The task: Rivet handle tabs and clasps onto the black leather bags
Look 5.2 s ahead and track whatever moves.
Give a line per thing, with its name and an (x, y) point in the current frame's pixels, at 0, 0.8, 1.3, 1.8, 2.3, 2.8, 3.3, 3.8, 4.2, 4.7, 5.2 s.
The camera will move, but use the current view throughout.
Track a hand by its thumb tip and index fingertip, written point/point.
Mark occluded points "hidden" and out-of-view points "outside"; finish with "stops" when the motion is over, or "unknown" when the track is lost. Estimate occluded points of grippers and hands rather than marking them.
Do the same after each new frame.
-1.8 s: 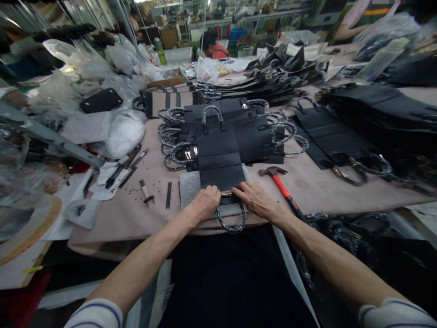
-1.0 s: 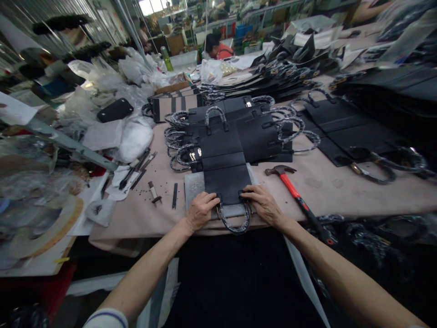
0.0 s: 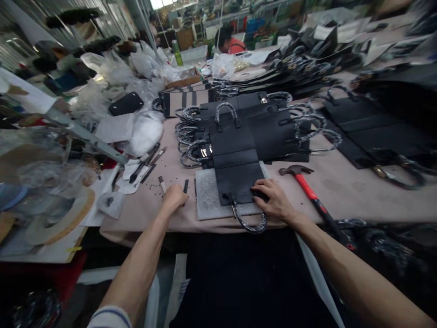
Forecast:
flat steel pronged chisel: (186, 189) (226, 175) (230, 186) (232, 186) (229, 183) (229, 182) (230, 183) (230, 183) (227, 180) stops
left hand: (186, 199)/(184, 196) (237, 183)/(230, 178) (237, 190)/(237, 186) (240, 190)/(239, 187) (238, 188)/(237, 186) (237, 188)/(237, 185) (237, 189)/(237, 185) (238, 189)/(238, 186) (236, 185)/(232, 182) (235, 183)/(229, 180) (235, 182)/(228, 180)
right hand: (256, 197)/(251, 191) (255, 195)/(252, 188) (256, 195)/(253, 188) (256, 195)/(251, 187) (253, 206)/(245, 200) (253, 205)/(242, 196) (256, 203)/(251, 197) (254, 203)/(251, 197) (256, 201)/(252, 197) (258, 199)/(254, 194) (258, 199)/(254, 194)

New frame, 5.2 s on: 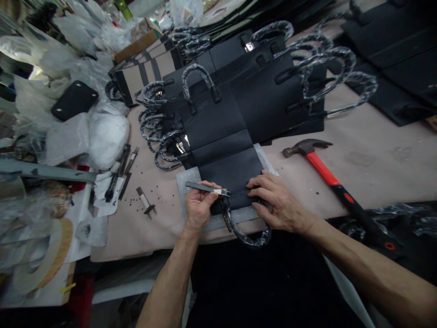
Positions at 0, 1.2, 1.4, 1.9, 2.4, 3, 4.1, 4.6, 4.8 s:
flat steel pronged chisel: (206, 189) (216, 191) (216, 192) (216, 192) (218, 192) (223, 189) (222, 186) (227, 189) (229, 189)
left hand: (219, 192)/(212, 188) (227, 194)/(221, 189) (227, 195)/(224, 191) (228, 195)/(225, 192) (228, 195)/(227, 192) (232, 194)/(233, 191) (231, 194)/(231, 191) (233, 196)/(234, 193) (234, 197)/(236, 194)
right hand: (255, 204)/(249, 200) (254, 205)/(248, 200) (255, 205)/(248, 200) (255, 205)/(248, 200) (254, 205)/(248, 199) (254, 204)/(248, 199) (346, 213)/(344, 206) (341, 201)/(351, 194) (338, 200)/(341, 198)

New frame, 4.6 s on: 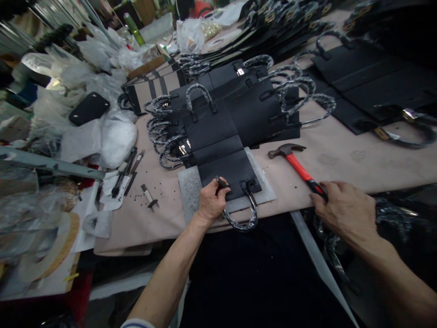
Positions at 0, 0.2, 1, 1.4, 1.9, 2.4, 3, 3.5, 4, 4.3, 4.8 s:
claw hammer with red and black handle: (309, 179) (306, 179) (292, 188) (298, 185) (282, 189) (295, 172) (305, 180) stops
flat steel pronged chisel: (221, 182) (223, 182) (225, 183) (225, 182) (224, 185) (225, 186) (224, 193) (221, 194) (219, 187) (220, 187) (222, 184)
right hand: (313, 192)/(322, 187) (311, 192)/(314, 191) (290, 206)/(297, 209) (299, 203)/(301, 209) (280, 199)/(295, 208) (280, 181)/(280, 170) (243, 187)/(239, 178) stops

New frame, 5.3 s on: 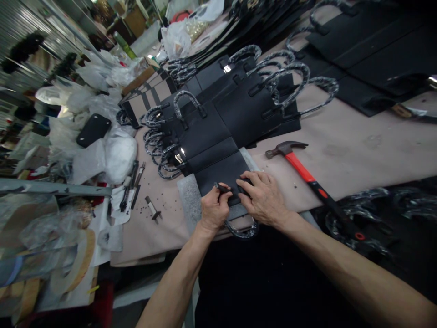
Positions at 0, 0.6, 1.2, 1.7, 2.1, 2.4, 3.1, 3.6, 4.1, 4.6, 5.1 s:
claw hammer with red and black handle: (309, 179) (303, 180) (278, 195) (288, 196) (296, 167) (291, 165) (303, 174) stops
flat steel pronged chisel: (222, 188) (224, 186) (228, 187) (229, 188) (227, 188) (226, 190) (165, 194) (168, 201) stops
thin metal hole punch: hidden hidden hidden hidden hidden hidden hidden (168, 210) (168, 210) (168, 210) (166, 200)
left hand: (227, 192)/(229, 189) (227, 193)/(229, 189) (229, 194)/(231, 191) (229, 194)/(232, 191) (228, 194)/(231, 191) (230, 196)/(230, 190) (171, 193)/(174, 196) (170, 207)/(170, 208) (165, 204)/(167, 205) (173, 204)/(175, 207) (175, 196)/(176, 201)
right hand: (240, 194)/(235, 184) (302, 189)/(305, 186) (275, 210)/(292, 215) (274, 220)/(290, 224) (292, 182)/(306, 193) (276, 180)/(278, 171) (240, 203)/(232, 189) (235, 207)/(228, 193) stops

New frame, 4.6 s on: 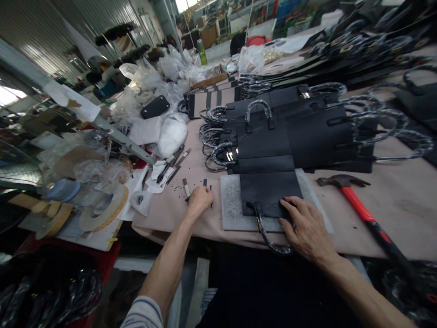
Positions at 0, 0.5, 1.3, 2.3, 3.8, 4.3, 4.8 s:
claw hammer with red and black handle: (368, 217) (368, 217) (368, 217) (368, 217) (374, 225) (355, 211) (401, 208)
thin metal hole punch: (212, 196) (217, 184) (278, 187) (281, 196) (273, 200) stops
left hand: (212, 192)/(211, 196) (220, 185)/(218, 190) (272, 193)/(274, 193) (272, 199)/(277, 199) (276, 203)/(281, 203) stops

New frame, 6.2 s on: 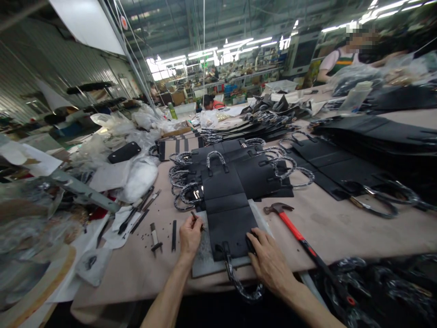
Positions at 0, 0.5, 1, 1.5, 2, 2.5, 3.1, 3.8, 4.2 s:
black leather bag panel with wrapped handles: (227, 204) (244, 207) (271, 211) (369, 134) (356, 154) (329, 166) stops
thin metal hole punch: (194, 219) (206, 200) (236, 172) (275, 135) (193, 221) (192, 223) (189, 224) (210, 249) (218, 245)
black leather bag panel with gold clasp: (247, 179) (247, 179) (247, 179) (247, 179) (247, 179) (239, 181) (230, 168) (213, 184) (209, 203)
left hand: (203, 217)/(203, 220) (219, 199)/(215, 206) unknown

